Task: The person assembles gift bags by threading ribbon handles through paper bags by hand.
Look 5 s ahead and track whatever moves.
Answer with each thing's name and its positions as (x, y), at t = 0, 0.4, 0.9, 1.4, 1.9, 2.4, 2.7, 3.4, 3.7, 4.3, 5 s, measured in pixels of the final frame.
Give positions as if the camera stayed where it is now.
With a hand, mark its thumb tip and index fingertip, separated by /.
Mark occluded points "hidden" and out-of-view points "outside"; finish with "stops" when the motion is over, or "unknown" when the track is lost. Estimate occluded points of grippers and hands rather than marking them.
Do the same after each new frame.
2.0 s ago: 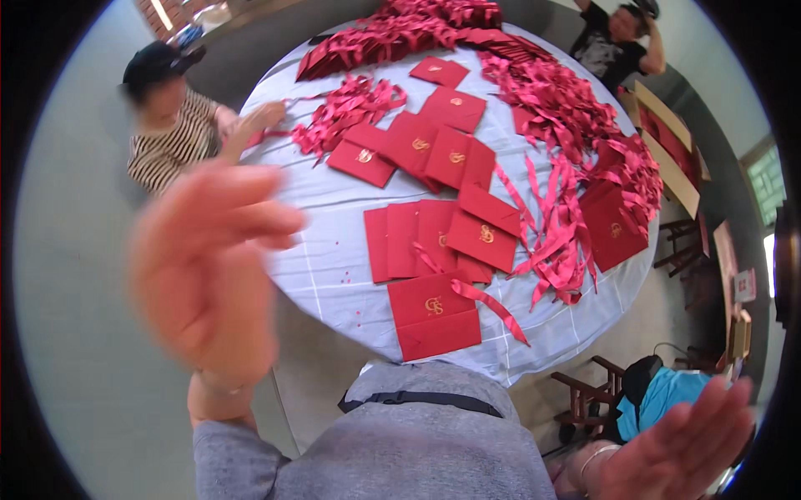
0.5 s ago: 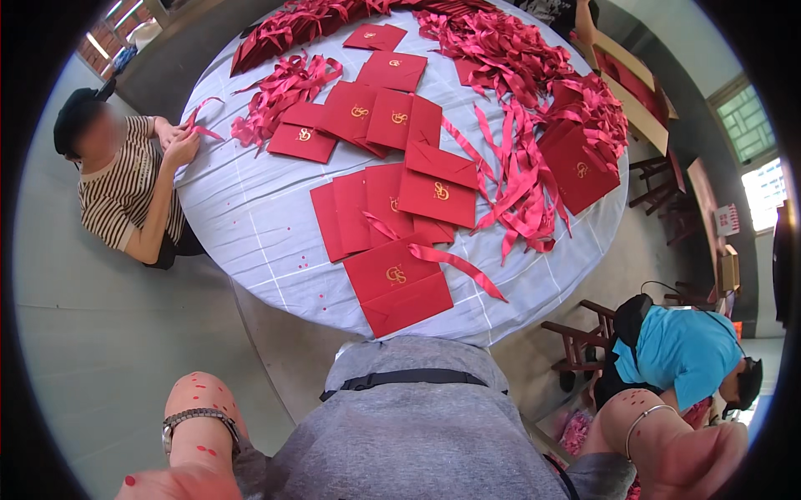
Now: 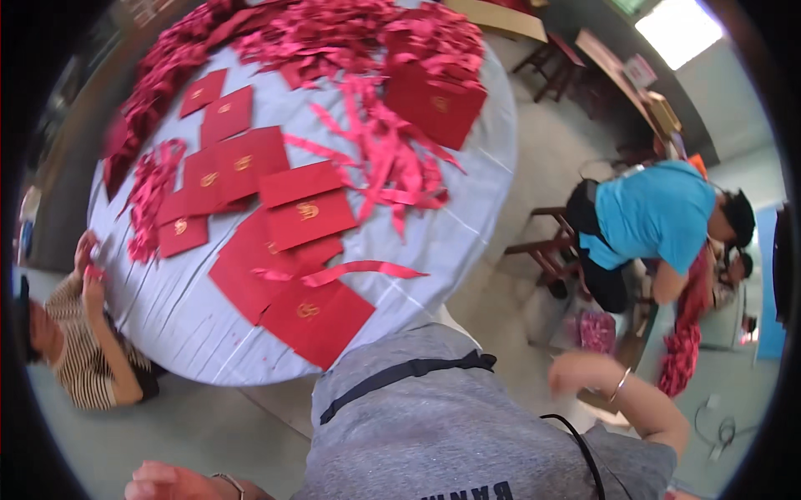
pink satin ribbon: (350, 267) (350, 267) (350, 267) (350, 267) (350, 267) (363, 264) (377, 265) (322, 291) (323, 284) (338, 274) (344, 275)
left hand: outside/(127, 491) (140, 437)/(111, 420) (182, 384)/(168, 373) (242, 318)/(234, 303) (281, 307)/(264, 291) (284, 320)/(277, 308) (286, 326)/(278, 317) (290, 324)/(287, 319) (297, 317)/(293, 311) (292, 315)/(297, 310) (292, 321)/(292, 315)
right hand: (553, 389)/(554, 385) (547, 419)/(525, 389) (681, 403)/(689, 371) (661, 320)/(667, 289) (311, 263)/(304, 257) (396, 263)/(390, 252) (434, 284)/(431, 269) (370, 353)/(351, 339) (319, 323)/(309, 317) (306, 314)/(311, 309) (308, 312)/(314, 309)

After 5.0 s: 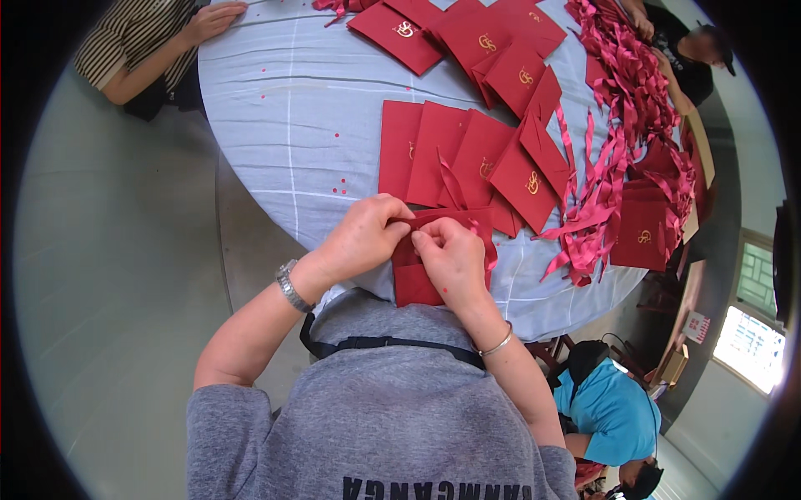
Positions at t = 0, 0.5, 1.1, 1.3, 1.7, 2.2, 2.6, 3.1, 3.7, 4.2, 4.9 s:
red paper gift bag with gold logo: (419, 262) (428, 252) (424, 255) (418, 271) (423, 262) (428, 268) (426, 265) (430, 276) (428, 264) (431, 259) (428, 255)
pink satin ribbon: (486, 247) (474, 237) (485, 240) (480, 247) (490, 252) (485, 250) (486, 252) (489, 268) (492, 255) (485, 239) (483, 231)
left hand: (402, 228)/(405, 222) (402, 224)/(407, 224) (405, 228)/(411, 223) (410, 232)/(412, 225) (413, 223)/(416, 213) (425, 224)/(418, 217) (421, 219)/(418, 211) (421, 229)/(423, 221) (407, 226)/(410, 212) (406, 226)/(407, 216) (399, 225)/(400, 224)
right hand: (419, 235)/(424, 237) (420, 246)/(421, 239) (422, 229)/(428, 235) (423, 228)/(428, 232) (423, 229)/(424, 229) (436, 231)/(436, 228) (434, 228)/(434, 224) (436, 242)/(436, 234) (431, 236)/(433, 236) (421, 232)/(425, 234) unknown

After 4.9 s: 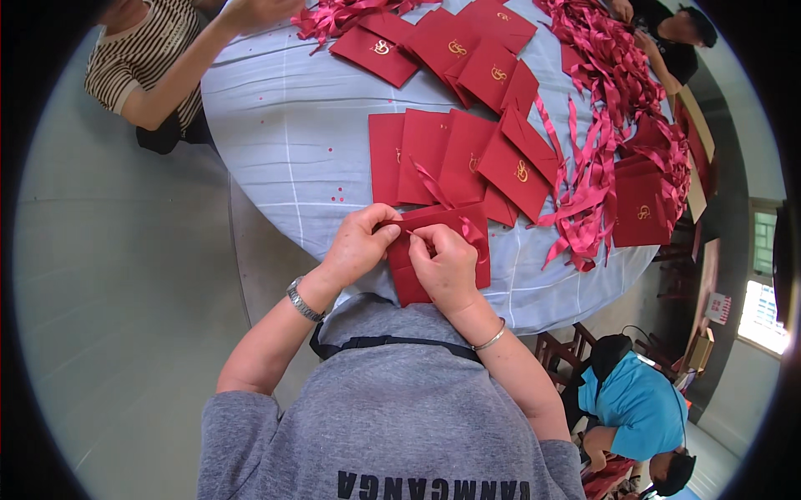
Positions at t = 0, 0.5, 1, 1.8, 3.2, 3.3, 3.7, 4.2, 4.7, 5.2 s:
red paper gift bag with gold logo: (425, 252) (450, 224) (460, 259) (446, 240) (454, 225) (456, 223) (458, 223) (461, 225) (457, 228) (441, 232)
pink satin ribbon: (465, 217) (462, 209) (465, 241) (469, 222) (455, 209) (457, 208) (453, 208) (453, 209) (450, 211) (435, 245)
left hand: (396, 228)/(397, 227) (397, 241)/(398, 234) (409, 292)/(422, 289) (400, 236)/(401, 226) (400, 237)/(407, 223) (401, 239)/(406, 224) (404, 238)/(411, 219) (404, 232)/(405, 228) (395, 242)/(403, 240) (380, 235)/(386, 234)

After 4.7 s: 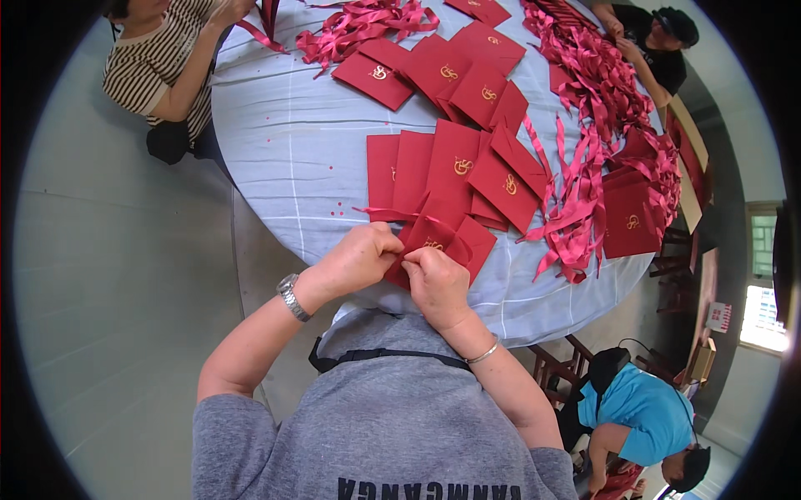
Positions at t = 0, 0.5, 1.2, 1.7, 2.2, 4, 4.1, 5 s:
red paper gift bag with gold logo: (448, 242) (433, 247) (427, 250) (425, 249) (422, 248) (450, 244) (451, 243) (423, 272)
pink satin ribbon: (441, 226) (428, 259) (394, 232) (391, 229) (380, 234) (416, 183) stops
pink satin ribbon: hidden (541, 230) (541, 230) (541, 230) (541, 230) (548, 232) (548, 231) (528, 251)
left hand: (389, 256)/(397, 255) (376, 249)/(382, 249) (355, 195)/(358, 187) (355, 193)/(353, 192) (367, 253)/(363, 239) (433, 217)/(441, 198) (433, 217)/(442, 198) (430, 240)/(436, 229)
right hand: (406, 261)/(413, 260) (466, 258)/(474, 233) (458, 263)/(465, 235) (457, 261)/(465, 235) (450, 261)/(461, 233) (532, 244)/(530, 238) (534, 245)/(531, 240) (454, 247)/(460, 247)

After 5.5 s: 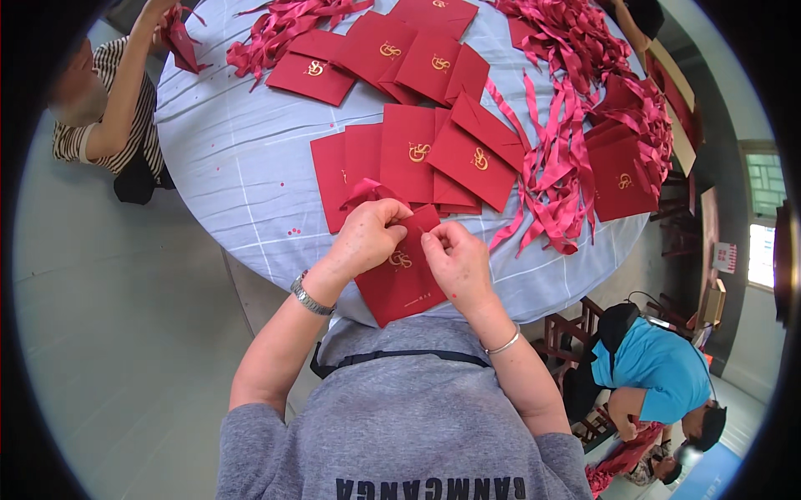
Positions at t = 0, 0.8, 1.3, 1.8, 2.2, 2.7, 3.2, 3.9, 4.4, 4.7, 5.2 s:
pink satin ribbon: (506, 232) (502, 234) (501, 236) (497, 239) (496, 238) (490, 236) (497, 234) (496, 239) (500, 242) (502, 243) (509, 236)
left hand: (400, 231)/(406, 218) (403, 230)/(408, 216) (402, 229)/(410, 218) (401, 226)/(406, 217) (403, 226)/(407, 216) (402, 224)/(408, 218) (397, 227)/(403, 219) (403, 237)/(409, 227) (407, 222)/(409, 223) (414, 235)/(420, 228) (421, 229)/(424, 224)
right hand: (425, 237)/(432, 240) (426, 233)/(431, 238) (427, 232)/(430, 227) (423, 232)/(426, 234) (423, 231)/(425, 231) (412, 226)/(422, 231) (420, 231)/(424, 232) (425, 234)/(426, 212) (421, 244)/(424, 229) (425, 246)/(430, 232) (431, 238)/(439, 226)

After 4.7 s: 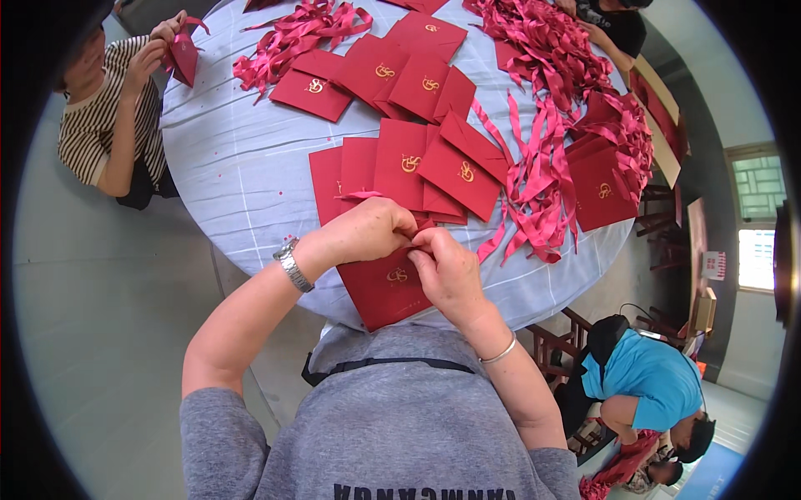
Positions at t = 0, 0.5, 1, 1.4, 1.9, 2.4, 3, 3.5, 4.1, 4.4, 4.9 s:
pink satin ribbon: (487, 249) (493, 242) (438, 266) (416, 217) (420, 220) (450, 256) (407, 271) (411, 279) (411, 284) (415, 280) (404, 243)
left hand: (404, 244)/(410, 237) (410, 237)/(413, 232) (402, 225)/(396, 223) (321, 173)/(317, 167) (343, 255)/(345, 240) (344, 256)/(336, 248) (346, 253)/(336, 245) (346, 251)/(337, 243) (347, 250)/(340, 247) (344, 249)/(339, 246) (349, 262)/(349, 250)
right hand: (415, 253)/(419, 240) (420, 246)/(428, 235) (402, 312)/(393, 290) (402, 313)/(396, 292) (450, 247)/(440, 234) (464, 284)/(463, 278) (403, 336)/(403, 325) (412, 352)/(418, 342) (414, 358)/(414, 344) (437, 359)/(440, 353) (380, 267)/(385, 262)

